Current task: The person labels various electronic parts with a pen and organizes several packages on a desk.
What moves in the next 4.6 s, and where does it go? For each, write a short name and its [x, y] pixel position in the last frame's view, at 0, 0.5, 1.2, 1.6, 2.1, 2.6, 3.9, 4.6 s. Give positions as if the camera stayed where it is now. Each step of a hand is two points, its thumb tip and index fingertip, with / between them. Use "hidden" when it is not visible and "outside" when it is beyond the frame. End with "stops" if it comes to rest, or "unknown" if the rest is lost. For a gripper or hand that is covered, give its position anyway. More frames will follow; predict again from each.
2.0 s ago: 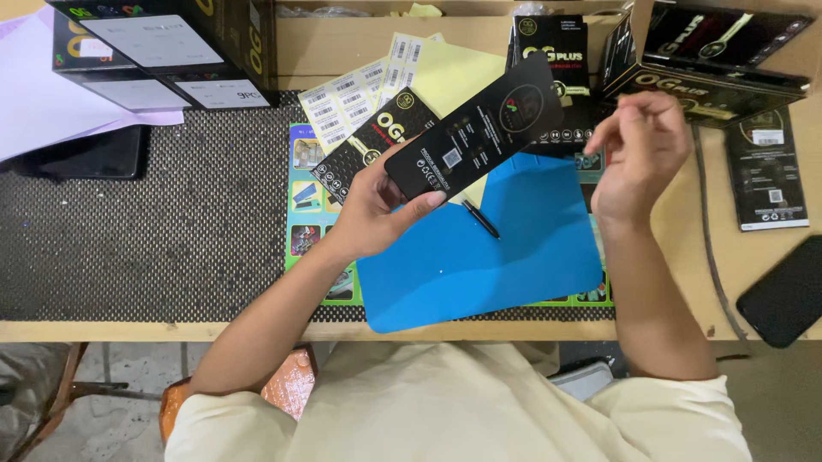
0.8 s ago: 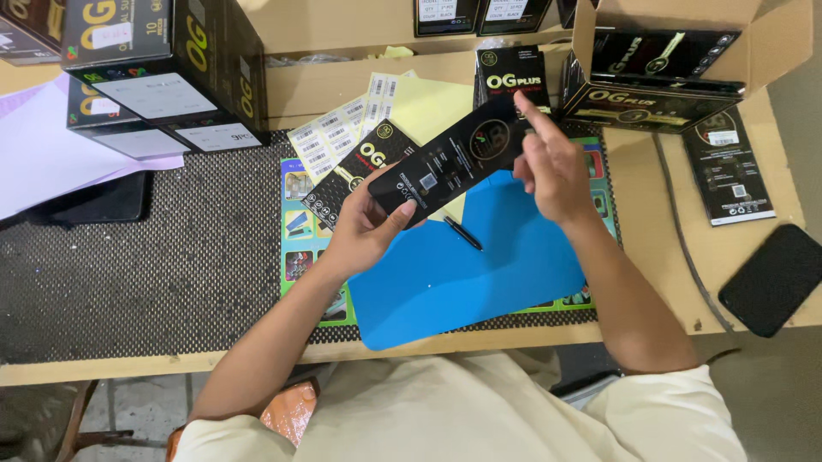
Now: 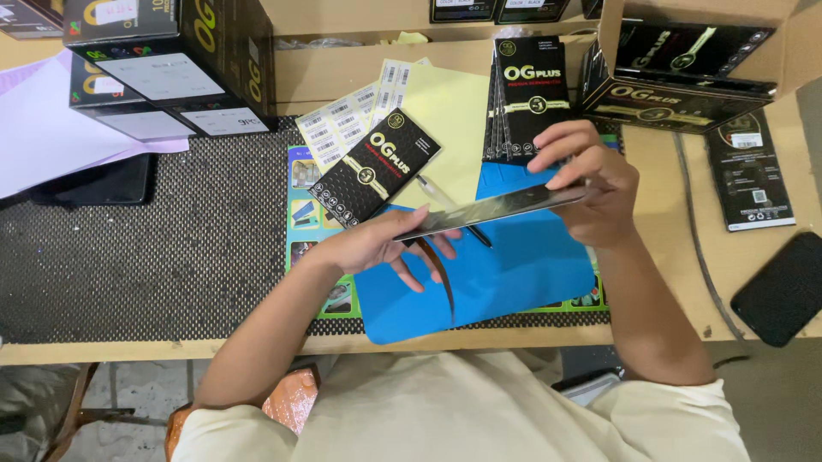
phone display panel with orange flex cable: [495, 209] [478, 209] [403, 141] [395, 132] [373, 123] [278, 82] [272, 83] [294, 91]
black and clear pen: [455, 212] [455, 212] [455, 212] [465, 219] [463, 214] hidden [470, 267] [470, 267]
flat black OG Plus package: [376, 168] [376, 168] [376, 168] [376, 168] [376, 168] [345, 173] [406, 228] [406, 228]
left hand: [427, 207]/[458, 241] [441, 240]/[458, 241] [404, 194]/[398, 143] [435, 221]/[405, 141] [415, 195]/[382, 134] [296, 122]/[269, 88] [296, 124]/[275, 101] [313, 125]/[297, 107]
right hand: [534, 203]/[551, 192] [499, 183]/[526, 194] [470, 226]/[463, 198] [476, 237]/[467, 213] [464, 220]/[456, 205] [397, 236]/[381, 194] [380, 158]/[376, 145] [379, 150]/[373, 141]

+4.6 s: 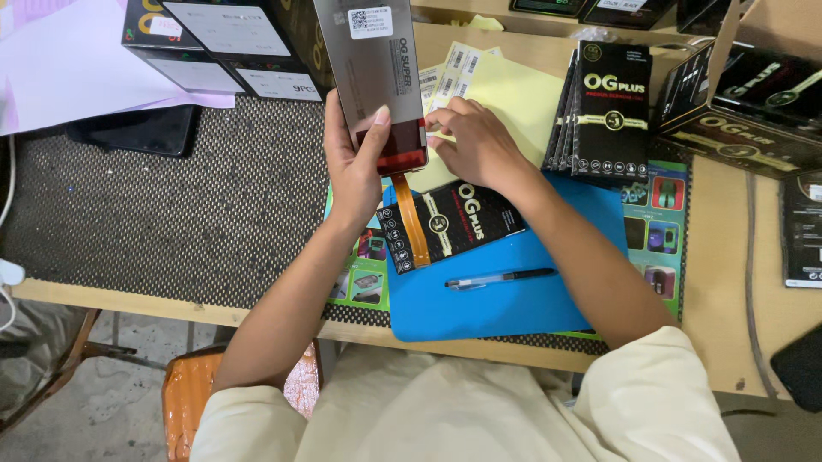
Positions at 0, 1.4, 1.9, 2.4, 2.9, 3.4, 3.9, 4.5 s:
phone display panel with orange flex cable: [375, 71] [530, 200] [536, 216] [511, 235] [461, 202] [454, 199] [444, 189] [485, 212]
black and clear pen: [501, 277] [501, 277] [501, 277] [499, 277] [497, 277] [506, 255] [553, 193] [598, 205]
small white barcode sticker: hidden [548, 206] [537, 209] [513, 216] [462, 182] [452, 176] [440, 168] [480, 197]
left hand: [387, 111]/[374, 88] [512, 236]/[522, 214] [516, 250]/[527, 232] [516, 233]/[501, 226] [451, 155]/[471, 149] [478, 167]/[456, 155] [468, 164]/[438, 149] [489, 198]/[482, 181]
right hand: [434, 141]/[428, 130] [559, 205]/[566, 202] [552, 209]/[577, 220] [536, 215]/[546, 194] [516, 276]/[526, 260] [525, 273]/[527, 263] [560, 227]/[563, 228] [554, 207]/[564, 204]

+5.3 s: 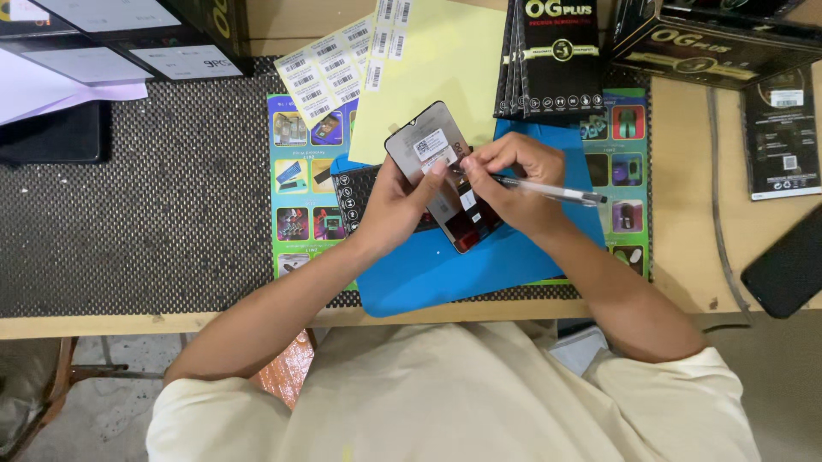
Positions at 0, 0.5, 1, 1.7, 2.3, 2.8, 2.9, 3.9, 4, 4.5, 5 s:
phone display panel with orange flex cable: [443, 177] [444, 177] [443, 178] [446, 180] [447, 179] [447, 179] [447, 178] [447, 179] [446, 179] [428, 170] [449, 207]
black and clear pen: [537, 187] [530, 190] [526, 188] [526, 174] [524, 171] [525, 173] [525, 175] [529, 179] [528, 181] [494, 149] [497, 129]
small white barcode sticker: [438, 163] [440, 165] [438, 163] [442, 161] [442, 160] [442, 162] [442, 160] [444, 161] [442, 162] [424, 148] [456, 186]
left hand: [446, 166]/[439, 143] [459, 183]/[442, 146] [443, 163]/[439, 141] [441, 166]/[433, 139] [441, 167]/[433, 136] [442, 165]/[434, 139] [440, 166]/[433, 140] [442, 168]/[436, 143] [444, 169]/[437, 143] [426, 149]/[423, 126] [452, 174]/[452, 134]
right hand: [459, 160]/[484, 176] [462, 155]/[488, 179] [457, 156]/[482, 179] [463, 143]/[487, 167] [463, 144]/[487, 166] [465, 142]/[489, 169] [465, 143]/[489, 171] [474, 142]/[495, 174] [473, 141]/[494, 173] [482, 173]/[495, 162] [488, 173]/[491, 105]

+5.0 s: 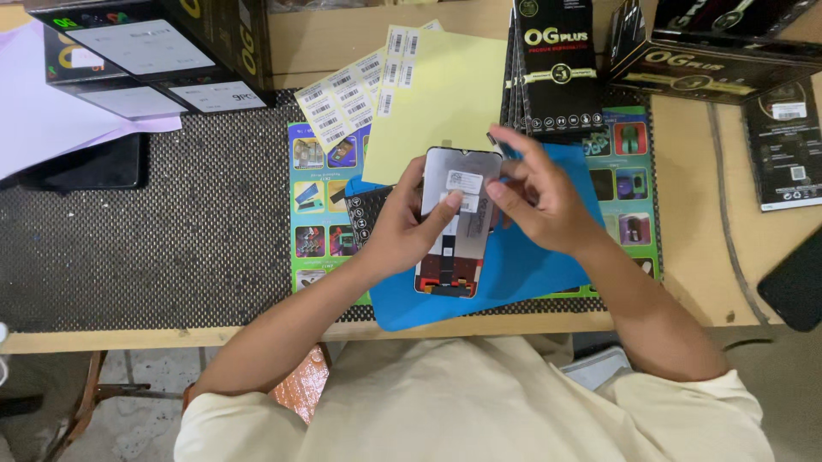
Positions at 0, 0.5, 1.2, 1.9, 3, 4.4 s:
phone display panel with orange flex cable: [456, 222] [483, 160] [495, 111] [501, 110] [494, 109] [568, 76]
black and clear pen: [498, 149] hidden hidden hidden hidden [520, 199]
small white barcode sticker: [462, 203] [487, 146] [503, 91] [512, 77] [505, 83] hidden
left hand: [457, 191]/[458, 155] [448, 191]/[461, 171] [458, 209]/[476, 181] [460, 212]/[484, 211] [474, 214]/[480, 194] [465, 257]/[476, 239]
right hand: [493, 190]/[494, 127] [518, 169]/[528, 107] [519, 185]/[508, 171] [523, 176]/[509, 158] [504, 174]/[496, 158] [564, 133]/[566, 108]

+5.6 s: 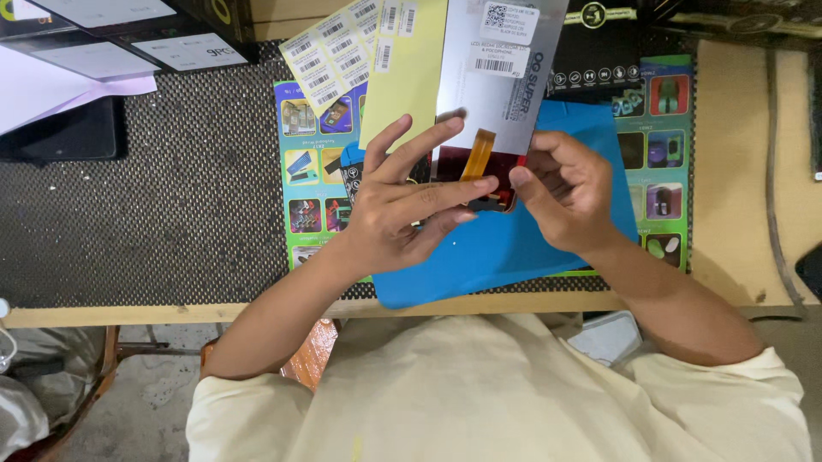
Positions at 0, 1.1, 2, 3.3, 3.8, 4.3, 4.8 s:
phone display panel with orange flex cable: [495, 90] [495, 94] [460, 149] [537, 124] [474, 67] [499, 103] [446, 21]
small white barcode sticker: [497, 59] [497, 56] [450, 111] [554, 88] hidden hidden hidden
left hand: [471, 207]/[490, 189] [490, 214]/[493, 186] [474, 208]/[487, 223] [484, 209]/[504, 211] [383, 113]/[385, 85] [446, 167]/[446, 131] [399, 118]/[389, 86]
right hand: [516, 173]/[506, 149] [522, 168]/[510, 149] [502, 175]/[482, 171] [545, 200]/[588, 77] [570, 88]/[578, 55] [559, 89]/[567, 90] [552, 150]/[558, 143]

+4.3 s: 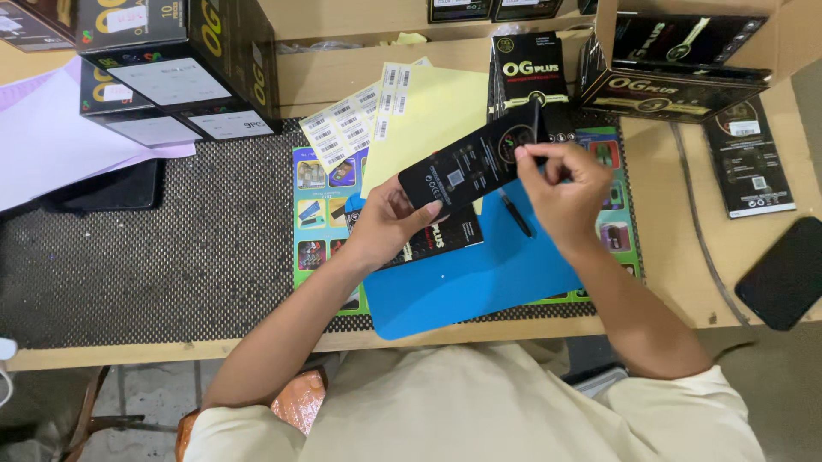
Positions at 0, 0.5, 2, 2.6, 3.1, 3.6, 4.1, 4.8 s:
phone display panel with orange flex cable: [473, 160] [431, 104] [426, 97] [425, 100] [468, 169] [465, 189] [469, 188] [465, 160]
left hand: [434, 209]/[433, 181] [397, 170]/[389, 147] [387, 169]/[372, 139] [397, 182]/[380, 150] [413, 196]/[419, 186] [405, 187]/[409, 194] [401, 176]/[416, 191] [394, 159]/[419, 173]
right hand: [517, 151]/[523, 151] [516, 194]/[520, 189] [502, 205]/[505, 205] [540, 168]/[544, 171] [550, 153]/[557, 164] [555, 154]/[559, 157] [552, 151]/[561, 160] [559, 148]/[560, 151]

